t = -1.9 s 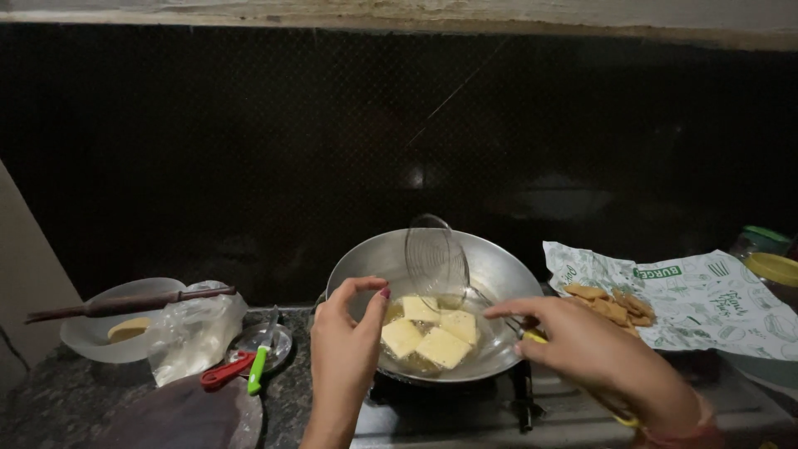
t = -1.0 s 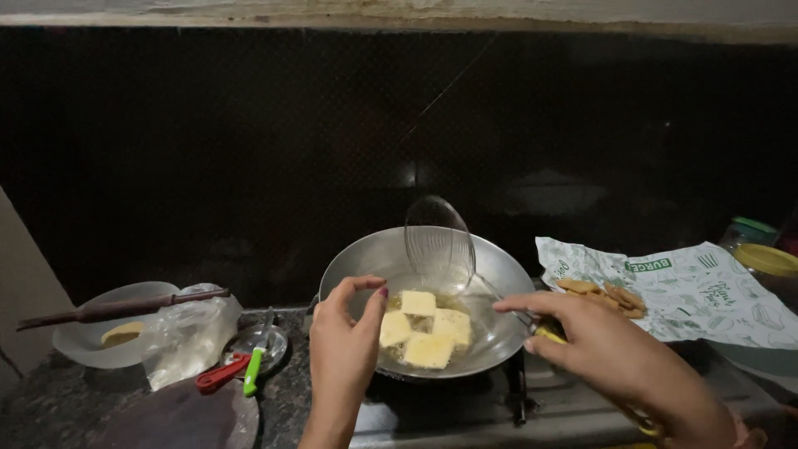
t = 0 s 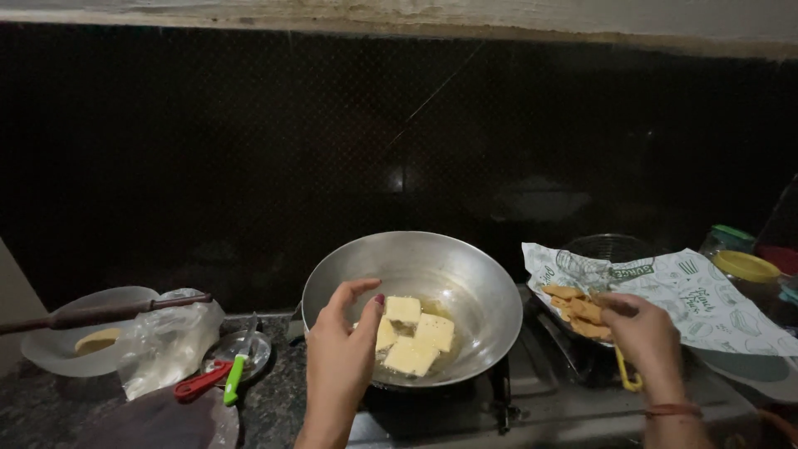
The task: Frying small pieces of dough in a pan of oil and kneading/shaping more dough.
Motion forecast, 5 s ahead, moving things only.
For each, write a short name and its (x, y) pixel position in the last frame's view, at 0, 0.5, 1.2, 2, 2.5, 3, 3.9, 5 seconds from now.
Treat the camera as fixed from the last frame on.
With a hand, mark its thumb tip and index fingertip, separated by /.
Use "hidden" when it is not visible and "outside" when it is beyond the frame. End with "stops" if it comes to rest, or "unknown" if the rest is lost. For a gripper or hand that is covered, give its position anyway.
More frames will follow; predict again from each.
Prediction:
wire skimmer with yellow handle: (614, 299) (603, 309) (597, 312) hidden hidden hidden hidden hidden
dark wooden rolling pin: (102, 314) (102, 314) (102, 314) (102, 314) (102, 314) (102, 314) (101, 320) (122, 310)
plastic bag of flour: (168, 344) (168, 344) (168, 344) (168, 344) (180, 332) (177, 332) (170, 343) (125, 349)
smooth yellow dough ball: (97, 340) (97, 340) (97, 340) (97, 340) (97, 340) (97, 340) (97, 340) (78, 340)
pale lump of dough scraps: hidden hidden hidden (125, 338) (125, 338) (125, 338) (125, 338) (95, 357)
left hand: (381, 299)/(374, 288) (380, 299)/(372, 292) (361, 303)/(356, 295) (193, 346)/(197, 337) (186, 356)/(184, 341) (209, 348)/(201, 332) (209, 361)/(209, 371) (136, 350)/(127, 351)
right hand: (602, 312)/(604, 299) (586, 328)/(595, 318) (541, 289)/(559, 264) (235, 397)/(248, 354) (237, 332)/(243, 290) (213, 331)/(221, 329) (238, 317)/(252, 289) (227, 348)/(242, 349)

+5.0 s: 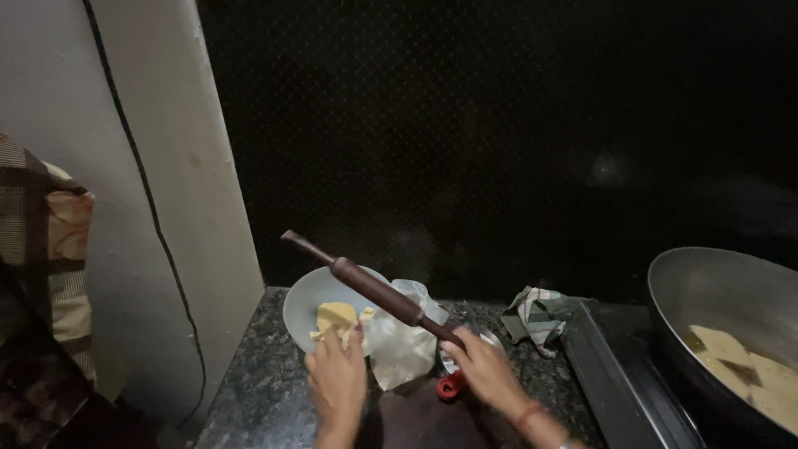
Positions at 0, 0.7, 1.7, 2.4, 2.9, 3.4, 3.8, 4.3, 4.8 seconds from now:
dark wooden rolling pin: (377, 292) (437, 347) (431, 375) (424, 364) stops
translucent plastic bowl: (334, 312) (332, 356) (319, 385) (315, 393) (322, 390) (322, 411) stops
smooth yellow dough ball: (335, 317) (339, 370) (312, 428) (312, 428) (312, 428) (312, 428) (312, 428) (312, 428) (319, 429)
pale lump of dough scraps: (348, 337) (352, 387) (343, 422) (328, 433) (334, 433) (332, 440) (425, 386) outside outside
left hand: (360, 332)/(339, 330) (327, 389)/(304, 375) (363, 411)/(302, 393) (347, 422)/(303, 401) (353, 434)/(329, 426) (349, 415)/(335, 409) (422, 363)/(399, 356) (367, 384)/(366, 380) (344, 442)/(306, 392)
right hand: (447, 345)/(452, 346) (504, 423)/(503, 420) (480, 439)/(497, 426) (356, 385)/(350, 372) (353, 398)/(349, 373) (351, 398)/(352, 383) (427, 346)/(420, 352) (429, 417)/(422, 410) (421, 424)/(415, 398)

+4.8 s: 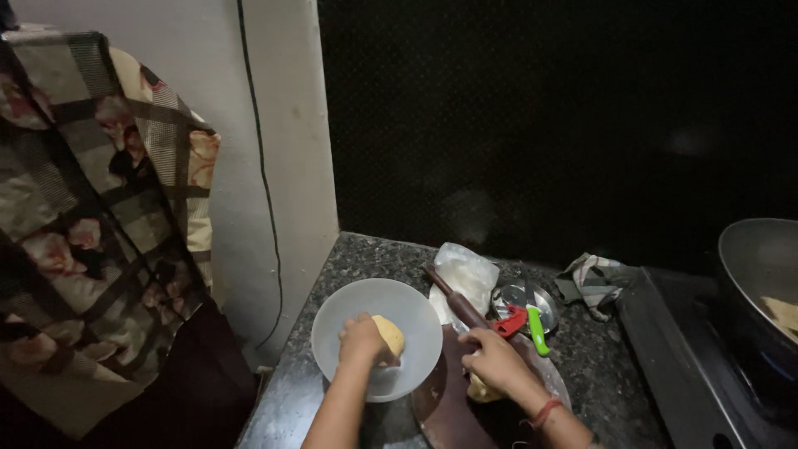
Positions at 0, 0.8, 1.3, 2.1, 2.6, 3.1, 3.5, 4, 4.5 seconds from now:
smooth yellow dough ball: (384, 338) (398, 332) (339, 260) (372, 241) (363, 244) (363, 245) (369, 246) (382, 262) (399, 340)
left hand: (395, 366)/(365, 321) (409, 343)/(379, 319) (338, 253)/(343, 260) (388, 241)/(380, 247) (374, 242)/(373, 248) (373, 244)/(374, 250) (386, 253)/(362, 252) (396, 278)/(365, 262) (395, 322)/(389, 317)
right hand: (467, 362)/(463, 341) (438, 349)/(441, 322) (424, 322)/(435, 285) (396, 216)/(393, 212) (366, 207)/(362, 230) (353, 202)/(350, 193) (370, 194)/(376, 176) (409, 221)/(406, 229) (457, 317)/(449, 308)

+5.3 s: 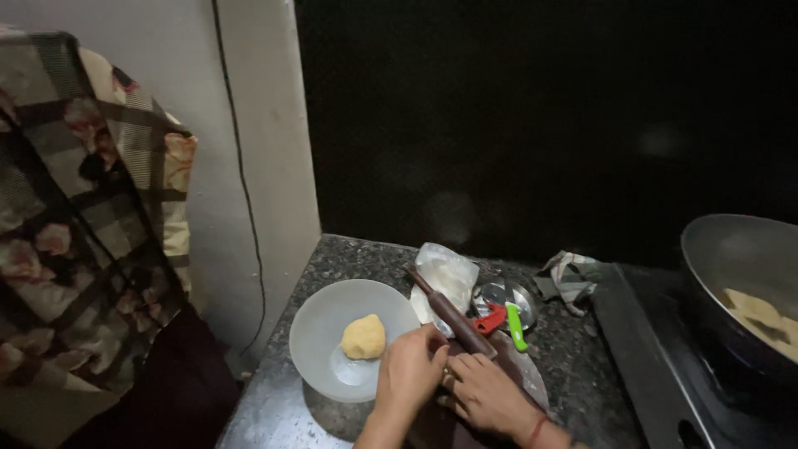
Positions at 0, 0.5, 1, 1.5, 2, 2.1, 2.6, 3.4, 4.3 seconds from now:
pale lump of dough scraps: (451, 389) (460, 409) (461, 430) (462, 424) (455, 398) (452, 401) (447, 405) (451, 404) (444, 405)
left hand: (445, 348)/(439, 344) (453, 355)/(449, 350) (457, 381)/(451, 369) (444, 374)/(440, 373) (418, 362)/(452, 372) (417, 361)/(451, 372) (424, 366)/(453, 365) (438, 365)/(460, 360) (424, 364)/(454, 373)
right hand: (443, 406)/(448, 383) (446, 368)/(446, 378) (461, 429)/(467, 393) (457, 381)/(460, 382) (474, 375)/(461, 375) (469, 382)/(462, 377) (456, 399)/(451, 376) (452, 398)/(456, 372) (439, 412)/(445, 381)

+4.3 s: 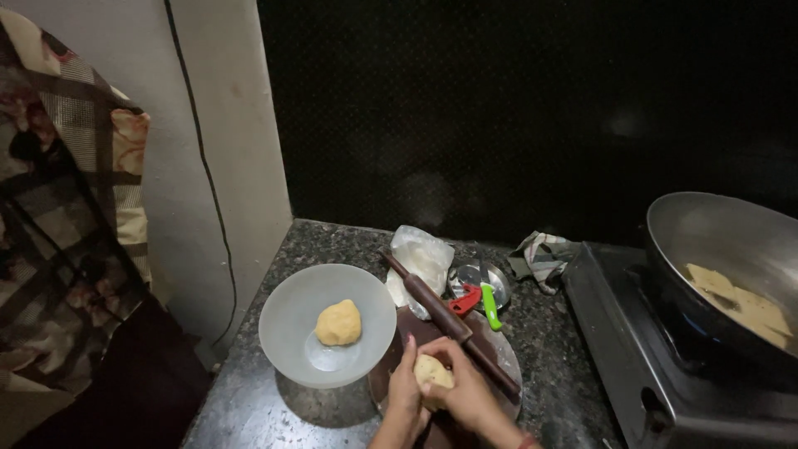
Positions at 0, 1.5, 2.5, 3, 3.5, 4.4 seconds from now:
left hand: (410, 341)/(438, 349) (403, 337)/(436, 331) (412, 338)/(446, 338) (413, 340)/(435, 336) (406, 341)/(433, 341) (413, 341)/(432, 343)
right hand: (426, 385)/(431, 355) (430, 356)/(428, 343) (439, 375)/(436, 372) (434, 355)/(433, 331) (426, 364)/(421, 349) (429, 374)/(427, 350)

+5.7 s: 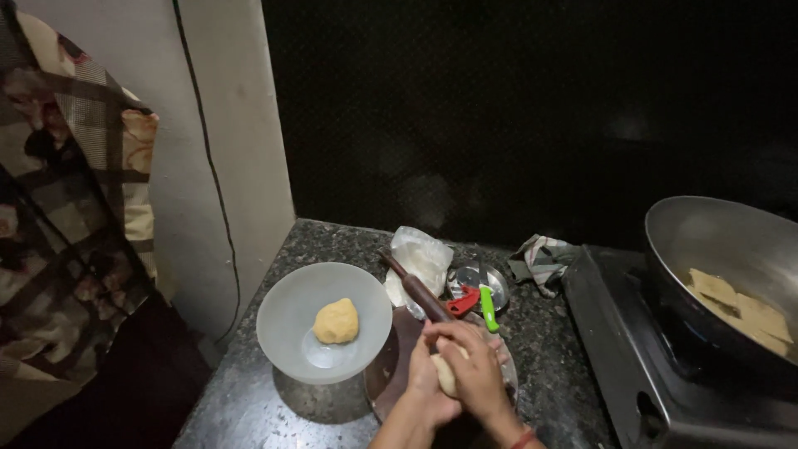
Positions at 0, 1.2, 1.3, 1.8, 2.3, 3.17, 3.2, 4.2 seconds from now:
left hand: (426, 320)/(477, 328) (442, 300)/(508, 311) (429, 292)/(491, 289) (441, 326)/(454, 310) (385, 313)/(430, 319) (426, 314)/(445, 309) (433, 313)/(450, 305) outside
right hand: (449, 336)/(439, 335) (446, 335)/(425, 321) (452, 337)/(425, 320) (437, 357)/(408, 322) (441, 367)/(443, 350) (476, 322)/(479, 309) (475, 317)/(479, 302) outside

